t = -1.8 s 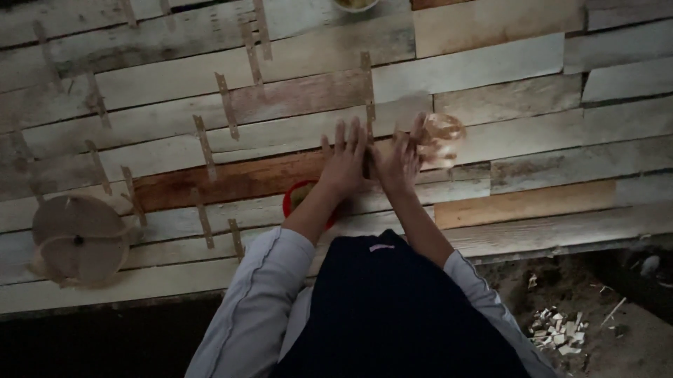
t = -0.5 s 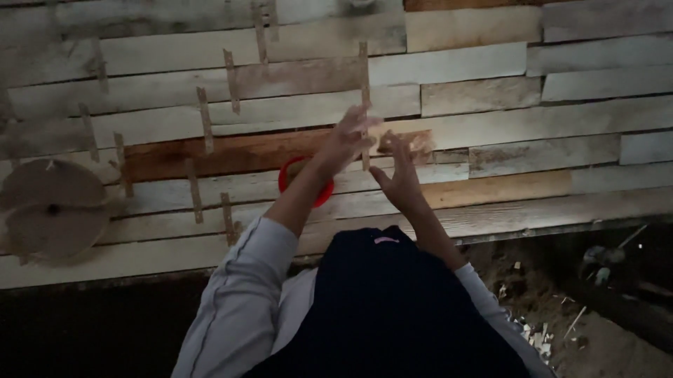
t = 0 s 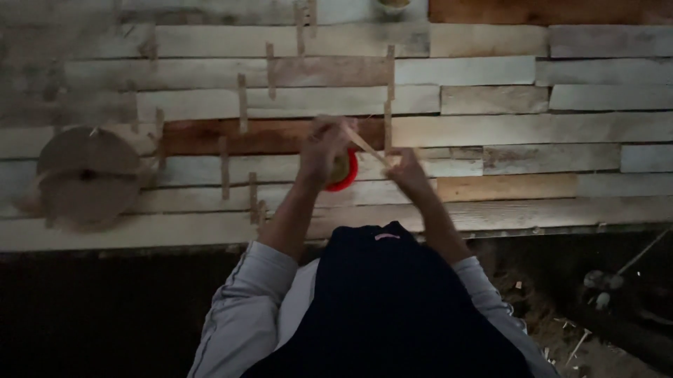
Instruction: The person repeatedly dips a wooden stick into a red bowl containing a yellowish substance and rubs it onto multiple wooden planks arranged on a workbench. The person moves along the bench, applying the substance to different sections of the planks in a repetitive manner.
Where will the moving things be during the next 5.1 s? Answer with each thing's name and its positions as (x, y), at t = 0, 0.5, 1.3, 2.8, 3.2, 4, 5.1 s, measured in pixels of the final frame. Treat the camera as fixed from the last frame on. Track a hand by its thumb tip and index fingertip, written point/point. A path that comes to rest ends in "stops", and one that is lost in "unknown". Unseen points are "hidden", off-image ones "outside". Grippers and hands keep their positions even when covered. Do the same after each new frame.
brown perforated paper tape strip: (368, 148) (358, 165) (301, 160) (451, 9) (435, 10) (437, 35) (431, 41)
left hand: (349, 123)/(349, 120) (296, 158)/(294, 152) (190, 138)/(189, 136) outside outside outside (435, 13)/outside
right hand: (383, 177)/(387, 156) (455, 142)/(472, 131) (316, 189)/(319, 160) (454, 18)/(448, 31) (439, 8)/(433, 17) stops

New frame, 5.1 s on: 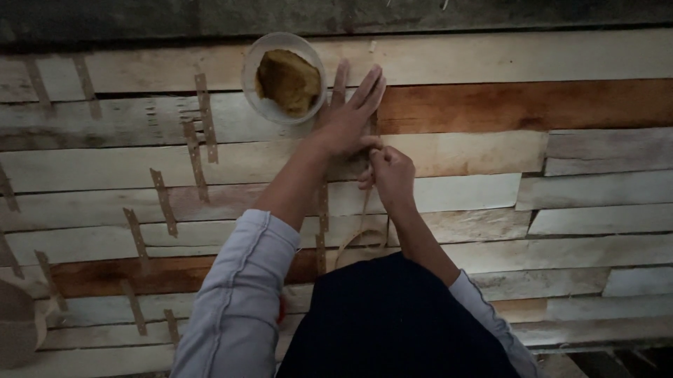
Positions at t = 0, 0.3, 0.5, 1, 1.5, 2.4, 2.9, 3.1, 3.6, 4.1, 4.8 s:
brown perforated paper tape strip: (367, 197) (372, 205) (373, 205) (376, 184) (379, 183) (378, 194) (402, 201) (381, 197) (383, 186) (379, 196) (417, 176)
left hand: (379, 141)/(384, 79) (382, 146)/(383, 79) (383, 148)/(383, 80) (383, 149)/(384, 79) (384, 153)/(391, 130) (385, 193)/(389, 133) (380, 190)/(389, 130) (378, 192)/(388, 134) (381, 192)/(389, 129) (377, 191)/(381, 121) (386, 192)/(382, 117)
right hand: (374, 151)/(370, 171) (372, 154)/(369, 168) (374, 156)/(369, 171) (374, 194)/(375, 211) (373, 192)/(378, 210) (374, 200)/(378, 211) (428, 114)/(444, 112) (382, 101)/(421, 89) (385, 61)/(421, 55) (377, 125)/(420, 92) (455, 138)/(455, 124)

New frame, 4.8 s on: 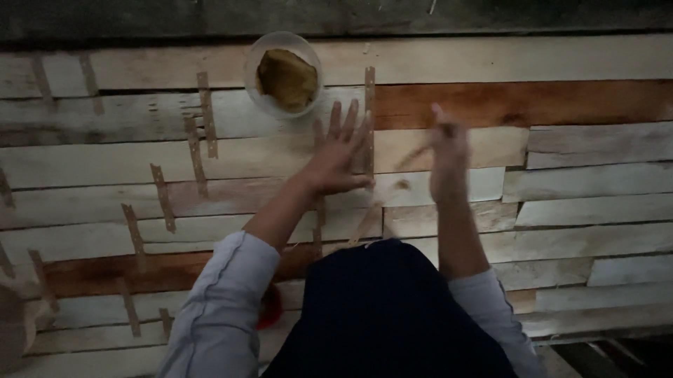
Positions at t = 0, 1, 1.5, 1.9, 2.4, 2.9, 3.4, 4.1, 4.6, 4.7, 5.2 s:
brown perforated paper tape strip: (405, 168) (447, 191) (447, 196) (476, 277) outside outside outside (222, 361) outside outside (346, 367)
left hand: (376, 185)/(371, 114) (419, 138)/(427, 108) (434, 104)/(428, 66) (455, 314)/(462, 283) outside outside outside outside outside outside (318, 337)/(327, 324)
right hand: (439, 131)/(439, 118) (503, 159)/(498, 156) (500, 171)/(494, 170) (541, 253)/(549, 255) (448, 365)/(461, 365) outside (245, 368)/(273, 347) (242, 354)/(221, 338) outside outside outside

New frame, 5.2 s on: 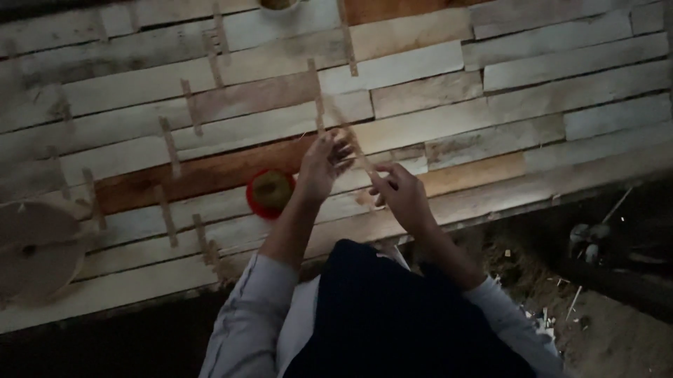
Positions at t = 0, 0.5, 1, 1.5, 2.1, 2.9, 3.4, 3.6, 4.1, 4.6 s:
brown perforated paper tape strip: (360, 155) (399, 164) (393, 117) (381, 124) (380, 123) (382, 134) (385, 140) (385, 140) (405, 148) (390, 114)
left hand: (332, 136)/(338, 134) (406, 142)/(393, 136) (384, 77)/(378, 73) (371, 79)/(368, 80) (365, 74)/(364, 69) (378, 100)/(376, 74) (385, 123)/(376, 75) (384, 125)/(375, 75) (381, 125)/(374, 74) (377, 124)/(365, 76)
right hand: (373, 173)/(374, 170) (404, 149)/(400, 146) (414, 149)/(411, 146) (395, 156)/(394, 156) (395, 156)/(389, 155) (385, 161)/(385, 165) (390, 161)/(388, 165) (388, 158)/(384, 161) (412, 123)/(412, 123) (365, 76)/(400, 55)

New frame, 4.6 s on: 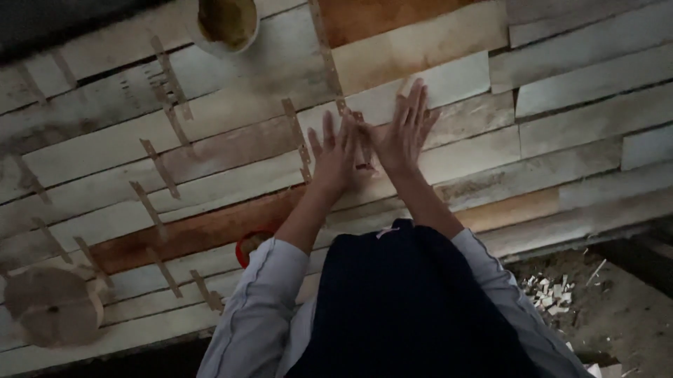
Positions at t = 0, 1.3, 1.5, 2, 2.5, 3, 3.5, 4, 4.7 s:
brown perforated paper tape strip: (384, 173) (405, 269) (401, 289) (397, 281) (386, 254) (389, 261) (388, 265) (385, 268) (444, 301)
left hand: (372, 172)/(354, 119) (404, 259)/(405, 249) (405, 289)/(404, 283) (385, 264)/(381, 254) (382, 237)/(376, 233) (390, 246)/(387, 229) (396, 257)/(387, 227) (390, 259)/(388, 232) (416, 234)/(412, 219)
right hand: (353, 123)/(397, 94) (400, 280)/(403, 276) (408, 310)/(414, 307) (403, 303)/(407, 297) (388, 262)/(390, 255) (391, 261)/(389, 261) (392, 268)/(393, 267) (384, 283)/(388, 282) (451, 293)/(448, 284)

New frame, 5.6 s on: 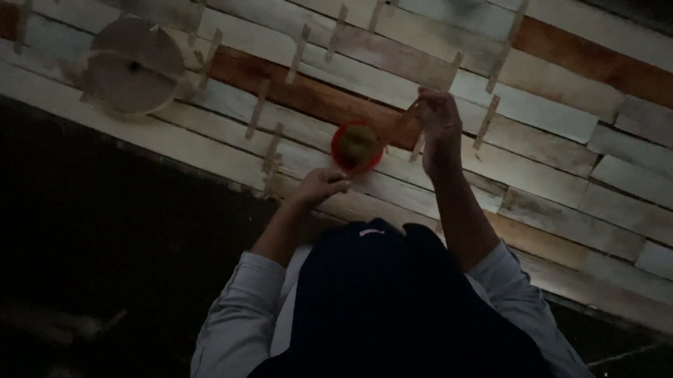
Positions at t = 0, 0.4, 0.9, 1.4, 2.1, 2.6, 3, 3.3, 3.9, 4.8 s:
brown perforated paper tape strip: (384, 140) (359, 137) (313, 145) (381, 142) (532, 224) (528, 220) (514, 210) (507, 204) (503, 208) (491, 223)
left hand: (348, 185)/(349, 184) (335, 151)/(335, 159) (294, 147)/(290, 149) (373, 170)/(376, 172) (523, 214)/(516, 209) (529, 216)/(520, 214) (528, 182)/(521, 180) (518, 169)/(517, 170) (511, 174)/(510, 166) (503, 206)/(518, 179)
right hand: (425, 105)/(425, 98) (402, 132)/(409, 131) (329, 163)/(339, 132) (377, 139)/(368, 139) (535, 234)/(543, 244) (528, 233)/(530, 242) (508, 227)/(498, 236) (495, 231)/(487, 234) (492, 231)/(486, 238) (482, 236)/(476, 240)

